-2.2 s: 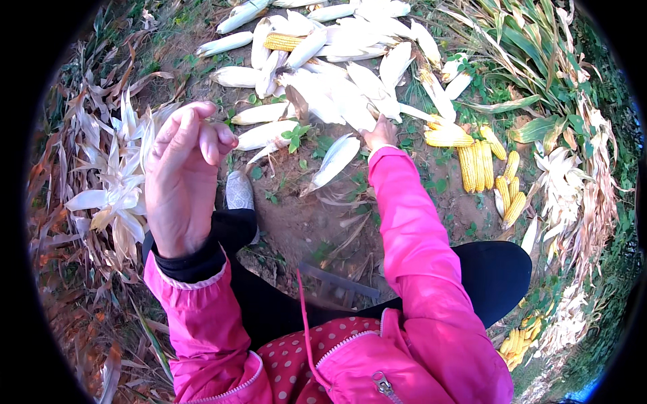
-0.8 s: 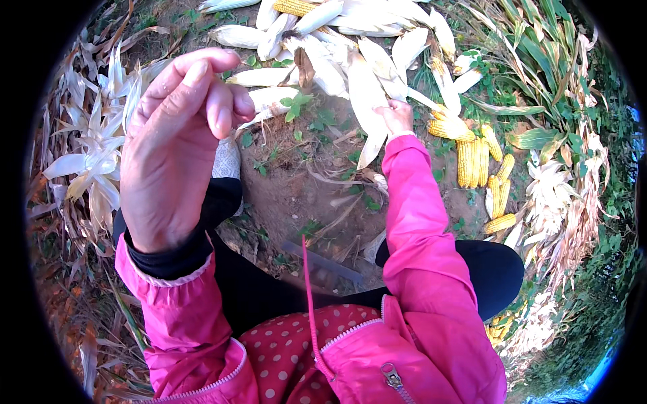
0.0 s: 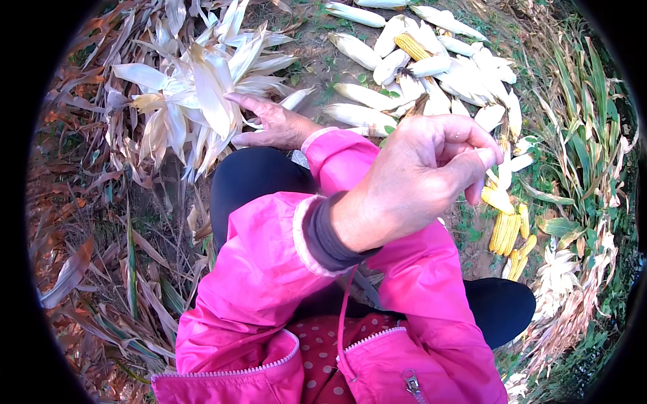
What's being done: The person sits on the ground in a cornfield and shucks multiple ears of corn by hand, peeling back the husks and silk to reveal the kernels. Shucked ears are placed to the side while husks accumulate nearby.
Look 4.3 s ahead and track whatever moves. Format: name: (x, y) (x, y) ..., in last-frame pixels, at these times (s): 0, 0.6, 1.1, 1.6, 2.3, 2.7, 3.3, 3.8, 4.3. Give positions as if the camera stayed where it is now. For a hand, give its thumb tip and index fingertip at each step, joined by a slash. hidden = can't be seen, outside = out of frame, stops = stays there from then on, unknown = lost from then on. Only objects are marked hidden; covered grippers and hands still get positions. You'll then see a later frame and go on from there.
ear of corn: (362, 116) (357, 119) (391, 96) (492, 176) (472, 197) (506, 174) (555, 205) (533, 202) (507, 200)
peeled white corn husk: hidden hidden hidden hidden hidden (519, 204) (560, 302) (528, 356) (500, 365)
bunch of loose pale husks: (212, 96) (235, 100) (253, 104) stops
left hand: (492, 157)/(500, 164) (316, 48)/(346, 30) (333, 36)/(330, 26) (480, 105)/(493, 95) (473, 122)/(489, 140) (453, 119)/(474, 124) (495, 214)/(499, 215) (518, 184)/(505, 168) (492, 171)/(508, 174)
right hand: (243, 138)/(234, 106) (368, 135)/(371, 121) (386, 136)/(406, 114) (458, 233)/(518, 189) (462, 238)/(488, 207) (492, 219)/(493, 175) (586, 201)/(575, 189) (573, 196)/(539, 167) (550, 191)/(529, 159)

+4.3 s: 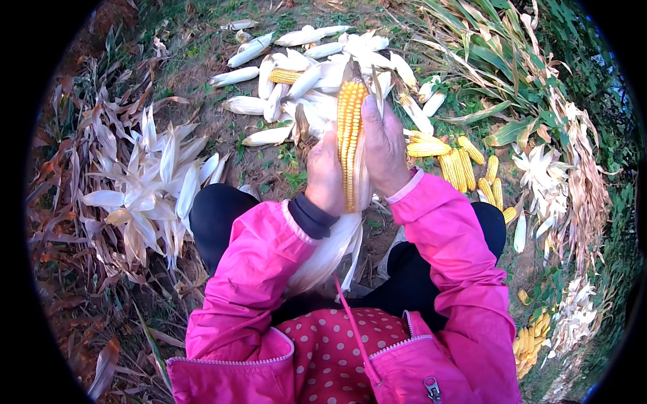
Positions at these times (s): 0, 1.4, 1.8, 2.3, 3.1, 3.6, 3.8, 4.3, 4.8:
ear of corn: (352, 136) (322, 139) (278, 120) (295, 147) (266, 157) (207, 157) (245, 148) (457, 152) (472, 157)
peeled white corn husk: (329, 252) (348, 197) (331, 186) (337, 242) (359, 110) (145, 269) stops
left hand: (330, 127)/(355, 119) (301, 107)/(315, 101) (228, 96)/(241, 82) (304, 134)/(300, 104) (232, 114)/(249, 101) (168, 122)/(185, 110) (192, 111)/(205, 102) (183, 111)/(193, 103) (219, 107)/(232, 98)
right hand: (370, 100)/(351, 95) (399, 89)/(393, 93) (350, 163)/(354, 137) (312, 218)/(306, 198) (328, 127)/(327, 121) (219, 121)/(200, 142) (268, 173)/(249, 164) (463, 146)/(457, 144) (319, 141)/(329, 125)

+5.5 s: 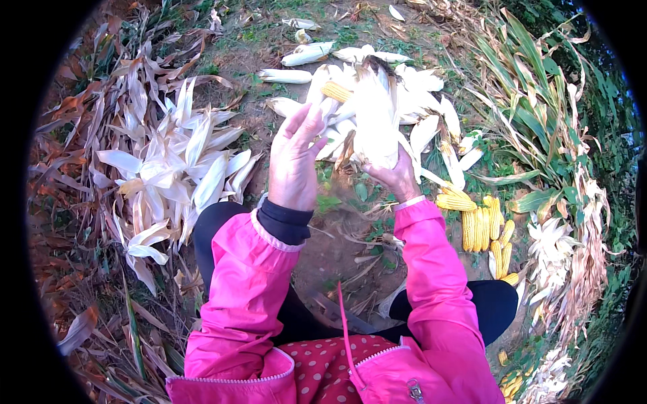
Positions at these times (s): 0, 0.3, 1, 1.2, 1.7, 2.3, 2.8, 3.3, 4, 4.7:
ear of corn with dark silk: (376, 114) (319, 170) (371, 196) (391, 211) (457, 197) (376, 230) (379, 242) (373, 219) (464, 203) (422, 206)
peeled white corn husk: hidden hidden hidden (358, 213) (411, 265) (353, 337) (369, 340) (364, 317) (421, 263) (382, 307)
left hand: (305, 114)/(313, 106) (301, 107)/(324, 102) (344, 145)/(360, 140) (338, 146)/(348, 156) (397, 204)/(398, 229) (358, 151)/(379, 155) (364, 161)/(382, 159) (336, 150)/(345, 150) (349, 167)/(351, 174) (408, 205)/(402, 178)
right hand: (365, 167)/(372, 143) (325, 210)/(345, 167) (357, 220)/(378, 173) (387, 188)/(381, 164) (486, 170)/(464, 153) (400, 190)/(377, 165) (410, 192)/(379, 169) (382, 218)/(391, 167) (492, 185)/(480, 169) (444, 171)/(428, 150)

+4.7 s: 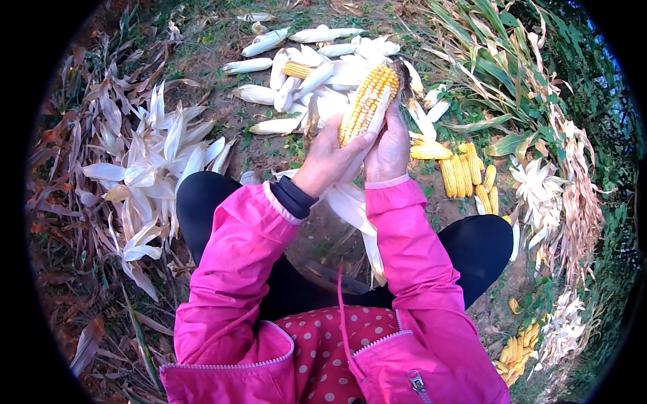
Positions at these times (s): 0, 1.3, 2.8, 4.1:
ear of corn with dark silk: (369, 106) (309, 98) (217, 94) (465, 131)
peeled white corn husk: (356, 212) (363, 213) (148, 191) (148, 191)
left hand: (371, 134)/(362, 115) (324, 94)/(320, 79) (187, 73)/(214, 65) (297, 87)/(308, 86)
right hand: (399, 100)/(380, 87) (316, 175)/(313, 150) (249, 95)/(230, 96) (370, 135)/(384, 130)

